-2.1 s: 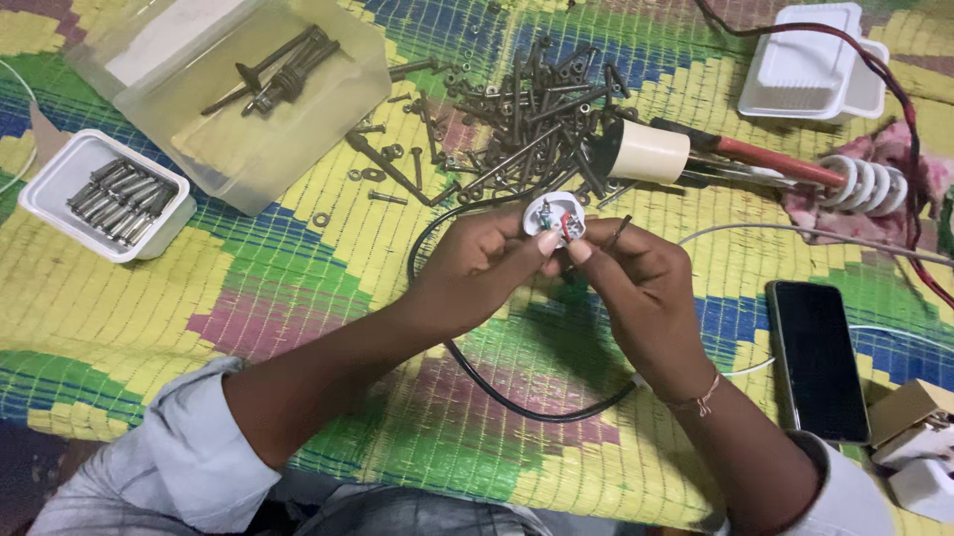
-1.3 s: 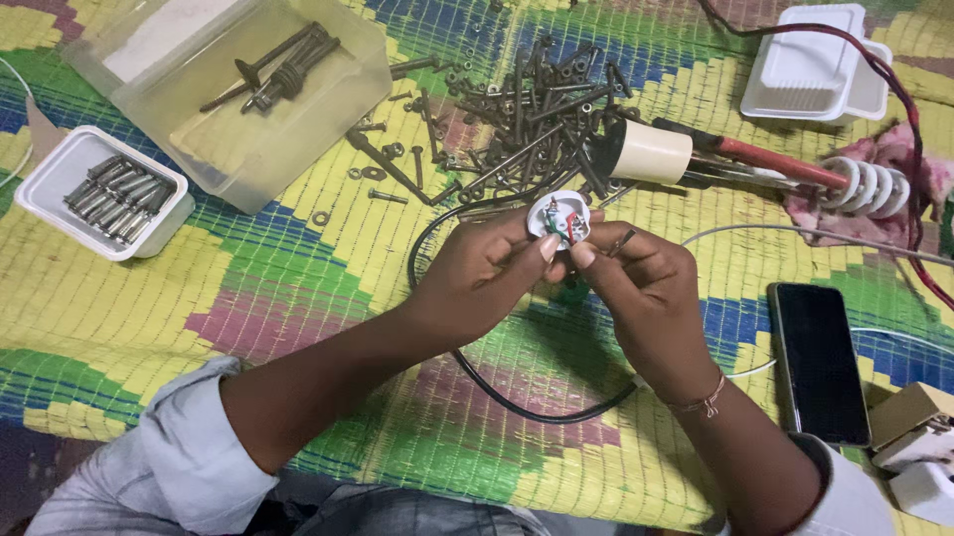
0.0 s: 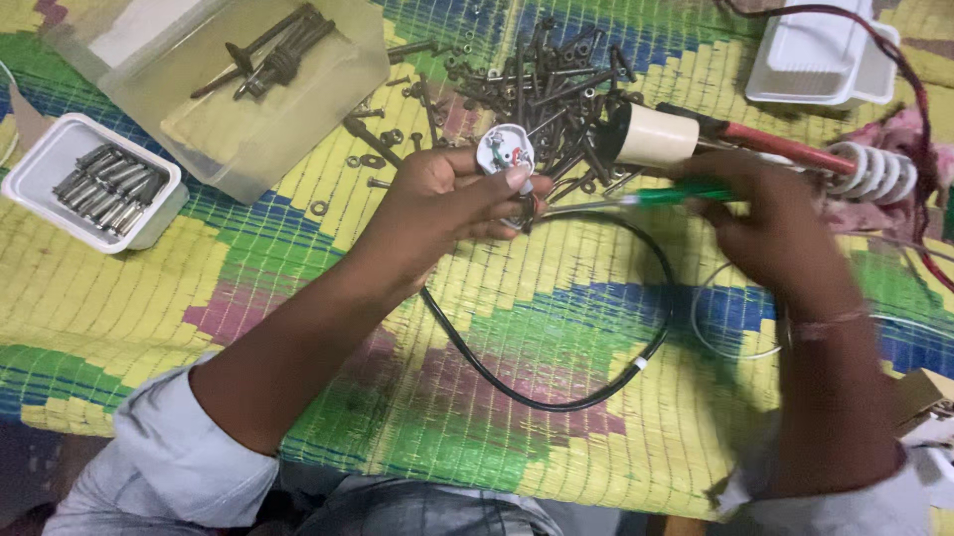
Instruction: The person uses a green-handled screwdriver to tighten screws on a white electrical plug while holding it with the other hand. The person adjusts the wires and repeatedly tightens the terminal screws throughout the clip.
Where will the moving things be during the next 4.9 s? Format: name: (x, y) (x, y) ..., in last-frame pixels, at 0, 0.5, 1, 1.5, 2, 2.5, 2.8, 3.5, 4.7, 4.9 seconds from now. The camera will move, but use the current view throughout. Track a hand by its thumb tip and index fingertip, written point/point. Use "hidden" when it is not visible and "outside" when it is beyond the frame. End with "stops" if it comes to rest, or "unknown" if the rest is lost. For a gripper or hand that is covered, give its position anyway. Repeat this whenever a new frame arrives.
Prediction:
white electrical plug: (505, 153) (510, 166) (500, 185) (521, 183) (529, 198) (532, 198) (530, 201) (540, 210) (554, 231) (552, 230)
green-handled screwdriver: (638, 198) (710, 190) stops
black power cord: (549, 406) (558, 403) (555, 397) (555, 388) (559, 405) (558, 400) (554, 399) (557, 394) (555, 389) (553, 387)
left hand: (513, 171)/(527, 180) (520, 187)/(532, 197) (499, 179)/(520, 204) (536, 229)/(546, 210) (538, 246)/(550, 216) (540, 245)/(553, 221) (541, 249)/(555, 223) (547, 257)/(563, 228) (553, 272)/(567, 233) (551, 268)/(565, 218)
right hand: (691, 205)/(671, 170) (745, 197)/(746, 179) (628, 250)/(645, 243) (568, 327)/(554, 303) (564, 330)/(558, 314) (600, 304)/(582, 282) (562, 349)/(551, 323) (597, 267)/(599, 257) (573, 254)/(585, 219) (573, 256)/(590, 218)

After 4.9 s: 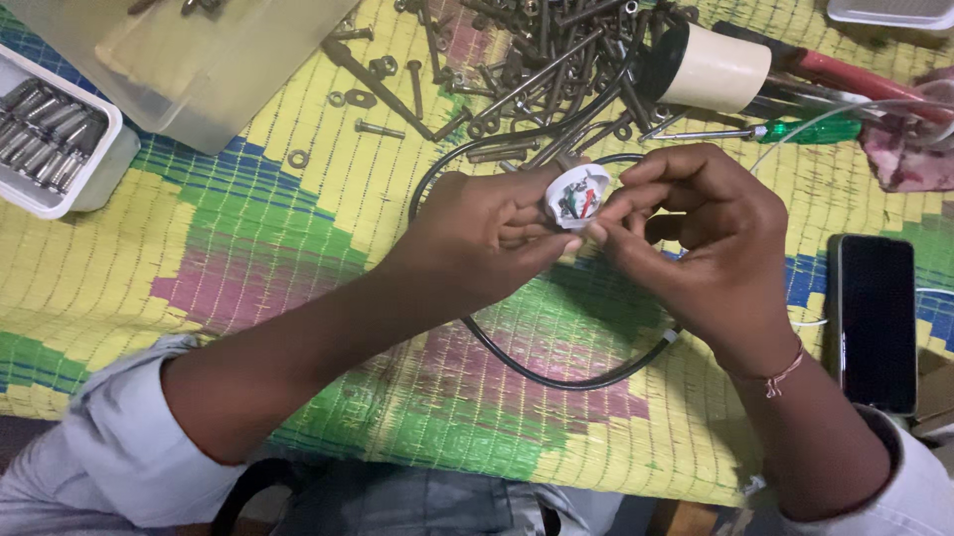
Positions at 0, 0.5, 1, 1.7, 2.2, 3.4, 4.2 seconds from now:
left hand: (574, 245)/(594, 181) (575, 246)/(598, 188) (575, 246)/(597, 227) (582, 263)/(598, 231) (584, 253)/(602, 215) (573, 250)/(600, 206) (570, 236)/(599, 206)
right hand: (601, 229)/(626, 182) (600, 228)/(633, 186) (616, 236)/(624, 210) (602, 244)/(609, 215) (605, 237)/(611, 208) stops

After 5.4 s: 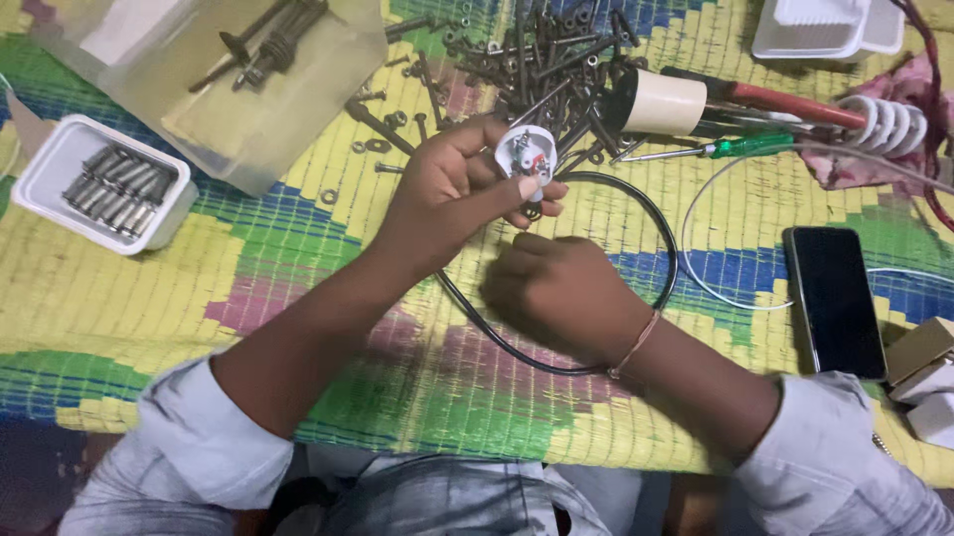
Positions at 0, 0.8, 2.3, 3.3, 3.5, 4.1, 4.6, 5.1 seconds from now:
white electrical plug: (526, 156) (544, 192) (568, 201) (567, 196) (567, 194) stops
black power cord: (559, 371) (556, 364) (562, 353) stops
left hand: (531, 182)/(531, 155) (540, 219)/(556, 189) (557, 226)/(567, 197) (553, 219)/(568, 193) stops
right hand: (493, 305)/(503, 295) (606, 224)/(609, 219) (602, 218)/(652, 191) (602, 212)/(629, 187) (605, 216)/(630, 192) (601, 213)/(615, 195) (599, 212)/(612, 196) (593, 214)/(633, 212)

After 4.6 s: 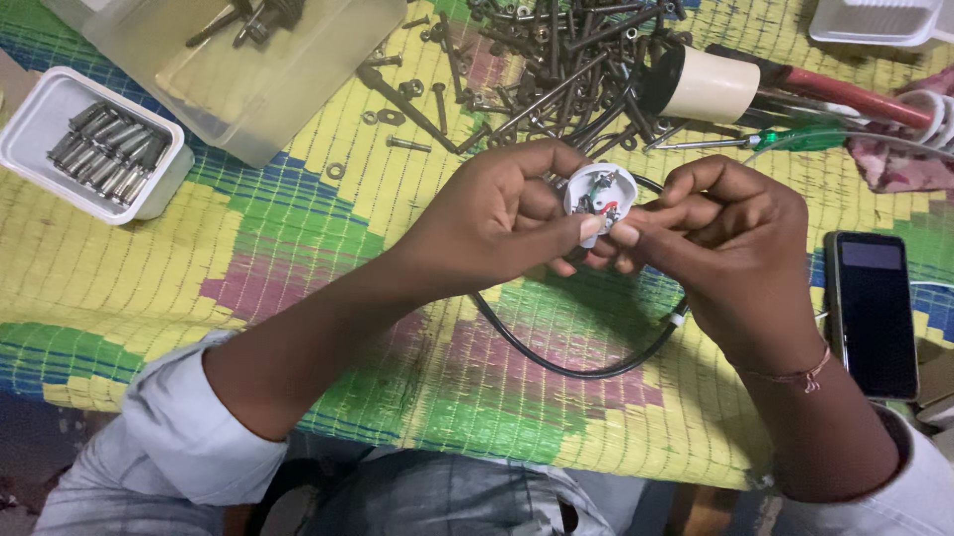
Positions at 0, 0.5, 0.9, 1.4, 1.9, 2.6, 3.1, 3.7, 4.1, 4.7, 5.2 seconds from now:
white electrical plug: (601, 198) (597, 193) (595, 192) (595, 191) (580, 185) (520, 246) (517, 242) (528, 234) (522, 230) (514, 228) (503, 193)
green-handled screwdriver: (757, 141) (757, 141) (757, 141) (757, 141) (757, 141) (757, 141) (757, 141) (778, 138) (755, 165) (815, 207) (757, 178)
black power cord: (584, 374) (581, 377) (585, 377) (587, 374) (587, 388) (611, 397) (619, 392) (636, 400) (628, 404) (616, 407) (600, 405)
left hand: (588, 230)/(600, 198) (587, 224)/(597, 194) (584, 223)/(597, 193) (584, 220)/(593, 193) (580, 213)/(591, 195) (514, 274)/(517, 255) (525, 255)/(524, 247) (525, 268)/(531, 242) (526, 255)/(527, 239) (510, 269)/(521, 234) (498, 237)/(516, 198)
right hand: (635, 220)/(652, 203) (629, 222)/(675, 225) (629, 219)/(662, 212) (620, 218)/(663, 214) (633, 222)/(674, 199) (728, 194)/(726, 182) (841, 182)/(877, 125) (811, 157)/(831, 121) (801, 186)/(802, 161) outside (936, 166)/outside

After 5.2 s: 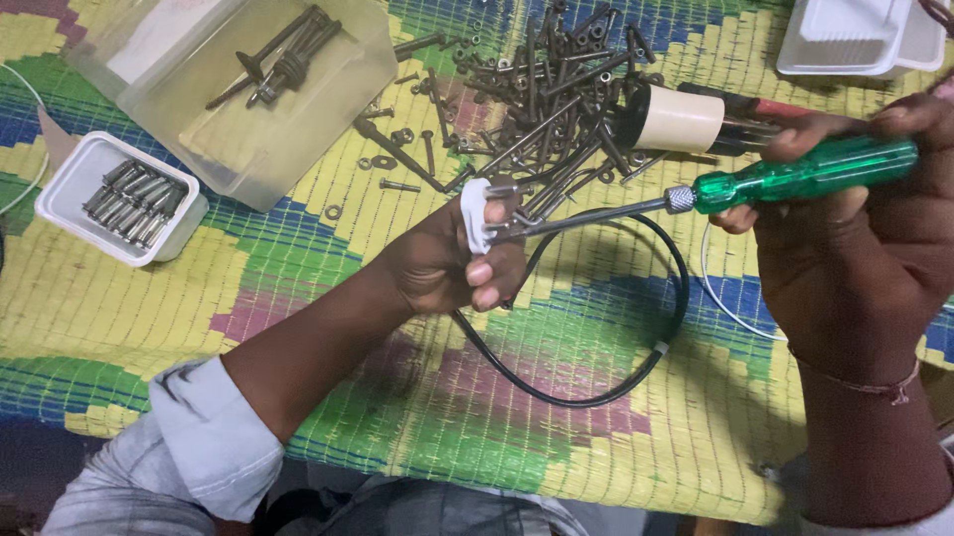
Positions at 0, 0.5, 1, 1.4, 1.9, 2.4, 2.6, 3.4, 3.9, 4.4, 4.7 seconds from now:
white electrical plug: (479, 214) (474, 207) (474, 203) (473, 202) (470, 216) (475, 222) (475, 221) (494, 194) (486, 164) (478, 164) (478, 166)
green-handled screwdriver: (701, 195) (695, 191) (699, 200) (698, 198) (708, 211) (719, 219) (727, 220) (716, 215) (663, 211) (659, 205) (650, 213)
left hand: (474, 252)/(491, 219) (468, 245)/(486, 208) (470, 246)/(491, 204) (469, 244)/(490, 206) (464, 260)/(485, 221) (468, 255)/(491, 230) (466, 261)/(489, 231) (481, 225)/(514, 199) (474, 190)/(499, 172) (460, 192)/(491, 167) (457, 193)/(492, 167)
right hand: (851, 176)/(872, 145) (835, 188)/(882, 139) (836, 193)/(889, 155) (832, 199)/(892, 149) (854, 210)/(914, 165) (867, 230)/(930, 190) (874, 232)/(939, 189) (876, 223)/(864, 212) (702, 248)/(727, 216) (695, 226)/(712, 210) (695, 200)/(697, 235)

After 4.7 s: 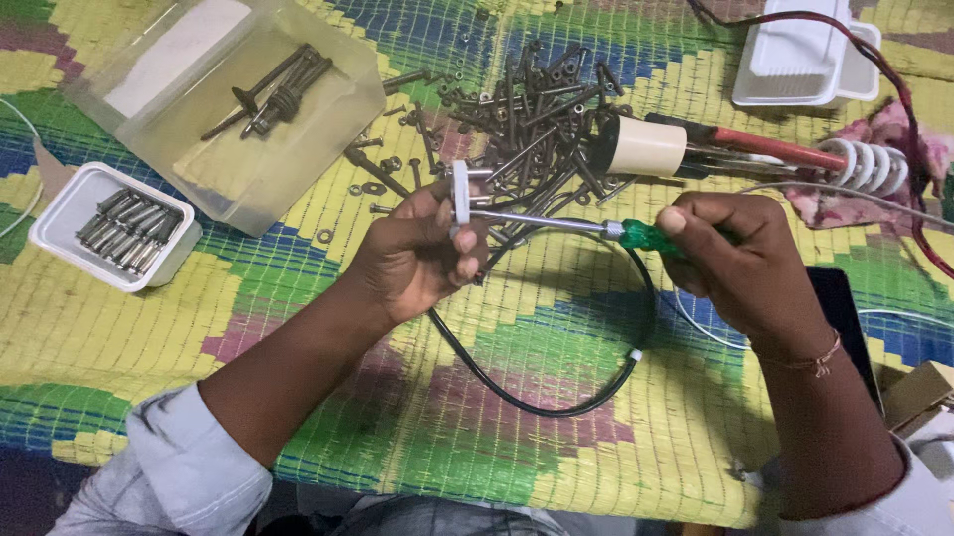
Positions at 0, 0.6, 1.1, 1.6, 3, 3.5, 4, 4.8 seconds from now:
white electrical plug: (462, 192) (467, 188) (464, 185) (467, 191) (466, 194) (466, 191) (469, 204) (466, 216)
green-handled screwdriver: (623, 232) (628, 224) (619, 236) (622, 243) (612, 251) (612, 255) (610, 271) (606, 280)
left hand: (444, 216)/(475, 194) (448, 205)/(474, 198) (444, 207)/(465, 196) (443, 212)/(474, 194) (446, 212)/(469, 202) (443, 212)/(463, 201) (445, 215)/(469, 217) (440, 227)/(480, 221)
right hand: (661, 218)/(666, 250) (656, 247)/(674, 222) (642, 245)/(651, 227) (629, 262)/(646, 234) (618, 268)/(627, 243) (612, 268)/(631, 241) (607, 298)/(625, 266) (603, 294)/(618, 267)

